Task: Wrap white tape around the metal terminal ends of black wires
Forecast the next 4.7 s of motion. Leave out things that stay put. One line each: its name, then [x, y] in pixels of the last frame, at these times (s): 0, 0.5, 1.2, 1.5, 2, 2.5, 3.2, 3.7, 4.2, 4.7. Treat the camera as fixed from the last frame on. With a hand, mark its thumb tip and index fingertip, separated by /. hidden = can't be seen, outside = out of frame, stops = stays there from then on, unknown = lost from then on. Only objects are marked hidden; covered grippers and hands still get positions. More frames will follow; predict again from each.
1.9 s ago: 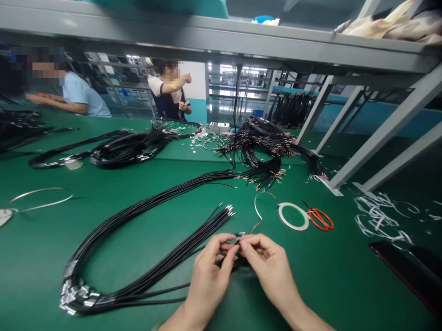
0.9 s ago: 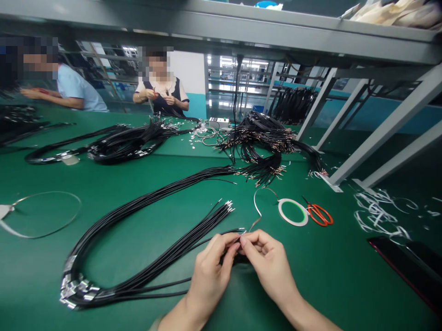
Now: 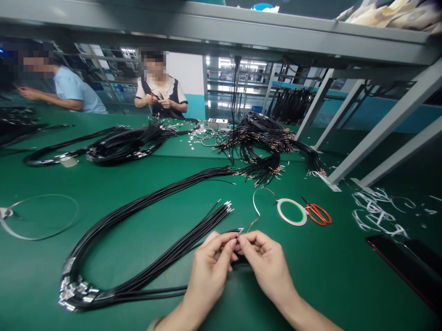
black wire with metal terminal: [176, 288] [174, 291] [169, 289] [170, 292] [165, 295] [160, 296] [160, 298] [153, 297] [150, 296] [169, 288]
left hand: [235, 245]/[239, 237] [239, 239]/[238, 237] [235, 238]/[232, 233] [233, 236]/[232, 236] [234, 238]/[234, 242] [234, 236]/[234, 248] [236, 240]/[234, 246] [233, 238]/[236, 251] [235, 243]/[235, 255] [237, 246]/[237, 246]
right hand: [242, 240]/[238, 245] [240, 240]/[236, 244] [240, 237]/[236, 230] [239, 238]/[235, 241] [239, 239]/[235, 243] [238, 236]/[235, 241] [237, 237]/[235, 243] [237, 236]/[235, 244] [235, 235]/[236, 244] [253, 222]/[249, 219]

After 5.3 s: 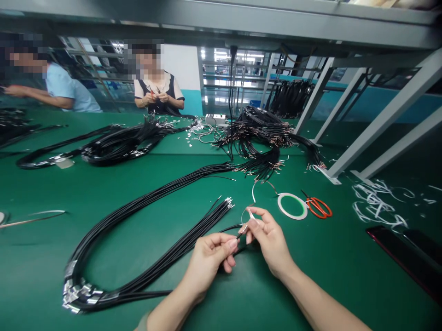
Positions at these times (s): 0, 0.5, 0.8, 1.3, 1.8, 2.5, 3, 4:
black wire with metal terminal: [166, 292] [188, 288] [230, 268] stops
black wire with metal terminal: hidden [206, 238] [231, 226] [178, 273] [177, 271] [175, 272] [177, 267] [179, 269]
strip of white tape: [249, 213] [284, 185] [258, 204] [251, 213] [250, 212] [246, 210] [248, 216] [247, 211]
left hand: [239, 240]/[238, 247] [252, 294]/[267, 282] [233, 232]/[238, 226] [241, 233]/[240, 238] [241, 232]/[239, 240] [237, 226]/[228, 220] [233, 227]/[235, 226] [238, 228]/[239, 228]
right hand: [249, 221]/[249, 211] [279, 197]/[281, 185] [251, 210]/[249, 202] [241, 224]/[245, 207] [242, 223]/[244, 208] [242, 231]/[235, 217] [245, 230]/[244, 236] [242, 236]/[232, 216]

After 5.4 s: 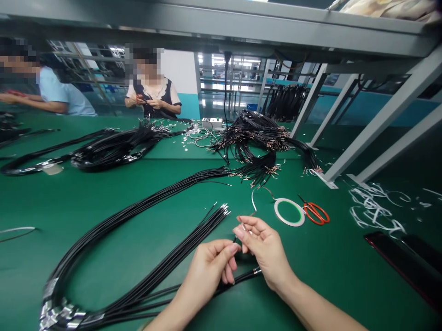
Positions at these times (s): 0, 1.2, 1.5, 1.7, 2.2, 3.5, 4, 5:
strip of white tape: [245, 223] [253, 221] stops
left hand: [240, 244]/[241, 260] [235, 244]/[236, 232] [237, 247]/[238, 237] [237, 248]/[240, 238] [237, 248]/[240, 234] [236, 245]/[238, 233] [237, 242]/[239, 235] [232, 238]/[237, 233]
right hand: [238, 231]/[239, 221] [240, 236]/[239, 241] [240, 237]/[241, 243] [240, 237]/[242, 243] [240, 237]/[241, 242] [239, 234]/[240, 241] [240, 234]/[239, 241] [237, 237]/[233, 236]

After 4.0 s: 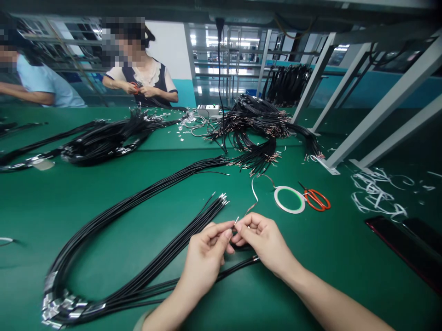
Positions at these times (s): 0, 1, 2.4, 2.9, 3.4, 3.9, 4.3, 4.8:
black wire with metal terminal: [170, 281] [167, 283] [164, 289] [160, 292] [151, 294] [155, 291] [154, 294] [144, 296]
left hand: [234, 232]/[237, 224] [229, 228]/[234, 223] [233, 228]/[229, 228] [233, 229]/[232, 232] [232, 228]/[234, 238] [236, 232]/[230, 233] [233, 231]/[232, 236] [231, 233]/[235, 240]

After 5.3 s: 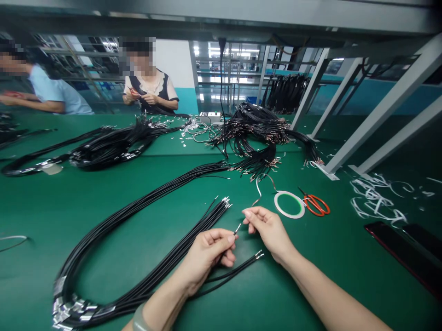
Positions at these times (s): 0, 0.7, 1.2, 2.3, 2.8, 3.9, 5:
black wire with metal terminal: [153, 293] [162, 291] [158, 297] [158, 297] hidden hidden hidden
black wire with metal terminal: hidden hidden hidden [227, 235] [231, 234] [174, 284] [216, 249]
strip of white tape: [253, 205] [244, 214] [255, 206] [247, 212] [250, 215] [247, 215] [241, 213]
left hand: [237, 237]/[238, 242] [241, 240]/[235, 241] [230, 248]/[232, 240] [219, 230]/[221, 230] [219, 232]/[224, 228] [226, 241]/[232, 241] [208, 264]/[207, 251]
right hand: [247, 212]/[243, 215] [238, 227]/[237, 215] [255, 212]/[253, 210] [242, 217]/[242, 208] [246, 216]/[246, 206] [241, 221]/[247, 206] [236, 219]/[238, 210]

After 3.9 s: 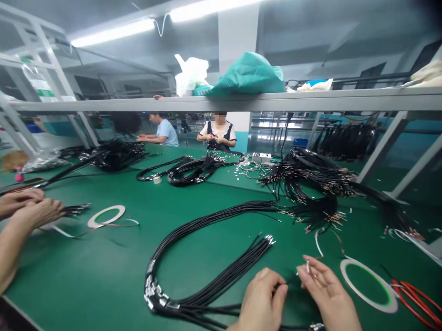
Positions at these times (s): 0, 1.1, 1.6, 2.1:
black wire with metal terminal: [228, 308] [272, 290] [258, 297] [286, 278]
left hand: [284, 287]/[289, 290] [279, 297]/[277, 283] unknown
right hand: [302, 269]/[307, 255] [297, 265]/[297, 256] stops

